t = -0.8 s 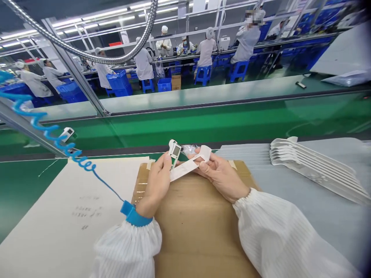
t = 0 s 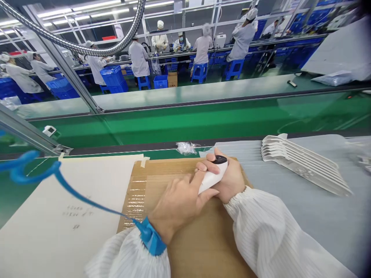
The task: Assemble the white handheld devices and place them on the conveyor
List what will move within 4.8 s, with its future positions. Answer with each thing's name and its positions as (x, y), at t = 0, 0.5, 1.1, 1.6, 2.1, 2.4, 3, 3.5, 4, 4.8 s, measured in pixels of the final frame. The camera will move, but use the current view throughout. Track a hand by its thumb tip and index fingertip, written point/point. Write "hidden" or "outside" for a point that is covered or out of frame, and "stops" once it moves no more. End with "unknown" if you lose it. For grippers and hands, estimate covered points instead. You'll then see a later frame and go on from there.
white handheld device: (212, 173) (180, 166) (193, 162) (182, 163) (141, 136) (129, 128) stops
white plastic cover: (210, 180) (186, 168) (195, 164) (185, 163) hidden hidden hidden hidden hidden hidden
left hand: (215, 192)/(204, 171) (197, 170)/(199, 155) (185, 165)/(190, 168) (181, 158)/(183, 164) unknown
right hand: (214, 142)/(214, 160) (193, 157)/(185, 158) (208, 143)/(201, 148) (201, 148)/(196, 145) (193, 158)/(197, 147) (194, 161)/(199, 147) (191, 161)/(196, 150) (192, 161)/(196, 152) stops

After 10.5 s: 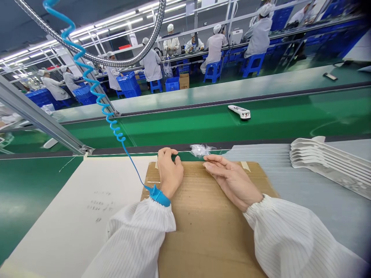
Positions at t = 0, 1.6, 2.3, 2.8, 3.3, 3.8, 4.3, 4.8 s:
white handheld device: (240, 112) (206, 115) (207, 166) (184, 154) (185, 153) (183, 156) (175, 153) (161, 148)
left hand: (175, 159)/(178, 154) (175, 160)/(177, 156) (210, 169)/(213, 164) (192, 159)/(194, 156) (192, 158)/(194, 156) (193, 159)/(195, 157) (187, 156)/(188, 156) (170, 149)/(173, 150)
right hand: (206, 163)/(207, 158) (210, 121)/(211, 117) (225, 145)/(214, 145) (215, 161)/(215, 168) (203, 144)/(201, 145) (202, 146)/(202, 151) (200, 145)/(195, 150) (213, 146)/(217, 151)

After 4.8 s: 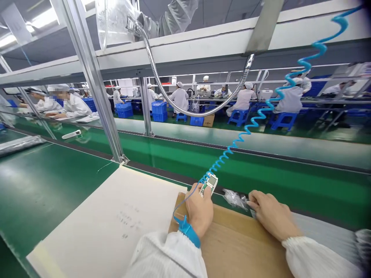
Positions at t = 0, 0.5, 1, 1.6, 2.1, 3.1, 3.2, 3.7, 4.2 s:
white handheld device: (209, 185) (222, 187) (233, 194) (241, 196) (271, 208) (276, 216) (274, 218) (277, 221) (266, 215)
white plastic cover: hidden outside (328, 239) (253, 209) (248, 211) (254, 214) (252, 217) (254, 220) (246, 211)
left hand: (207, 186)/(208, 188) (223, 193)/(216, 188) (244, 203)/(233, 197) (239, 203)/(237, 202) (249, 215)/(244, 202) (258, 224)/(245, 208) (260, 222)/(250, 202) (269, 233)/(255, 209) (230, 198)/(235, 226)
right hand: (251, 199)/(255, 206) outside unknown

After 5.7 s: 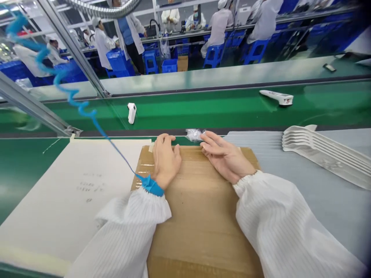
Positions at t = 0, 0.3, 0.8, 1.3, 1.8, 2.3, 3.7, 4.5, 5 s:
white handheld device: (278, 97) (278, 97) (278, 97) (278, 97) (278, 97) (278, 97) (189, 137) (165, 130) (176, 130)
left hand: (176, 145)/(176, 140) (174, 145)/(174, 139) (173, 144)/(174, 140) (171, 141)/(167, 130) (172, 142)/(168, 133) (172, 142)/(169, 134) (181, 144)/(182, 148) (179, 135)/(175, 135) (191, 140)/(183, 136)
right hand: (204, 146)/(208, 133) (204, 148)/(207, 134) (204, 147)/(209, 136) (203, 146)/(210, 137) (204, 145)/(208, 136) (224, 117)/(227, 111) (206, 134)/(207, 141) (306, 148)/(308, 149) (293, 145)/(308, 147)

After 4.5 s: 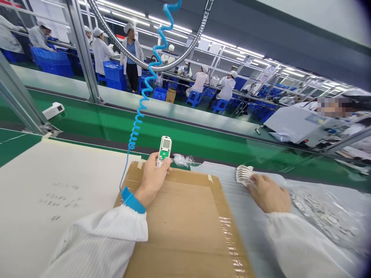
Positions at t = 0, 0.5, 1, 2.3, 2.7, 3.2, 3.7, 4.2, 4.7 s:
white handheld device: (165, 151) (173, 153) (173, 159) (212, 182) (187, 170) (193, 171) (184, 170) (175, 158) (139, 127)
white plastic cover: (247, 178) (249, 181) (186, 166) (212, 187) (188, 172) (194, 173) (183, 170) (173, 158) hidden
left hand: (172, 157)/(167, 156) (183, 164)/(176, 159) (184, 166)/(178, 165) (212, 197)/(202, 181) (193, 174)/(191, 162) (194, 179)/(191, 167) (175, 163)/(177, 177) (173, 157)/(167, 157) (139, 131)/(135, 128)
right hand: (249, 182)/(251, 182) (243, 178)/(251, 181) (192, 161)/(190, 152) (211, 162)/(212, 172) (194, 165)/(188, 164) (206, 161)/(200, 164) (206, 161)/(194, 158) (201, 162)/(192, 157) (192, 169)/(193, 159)

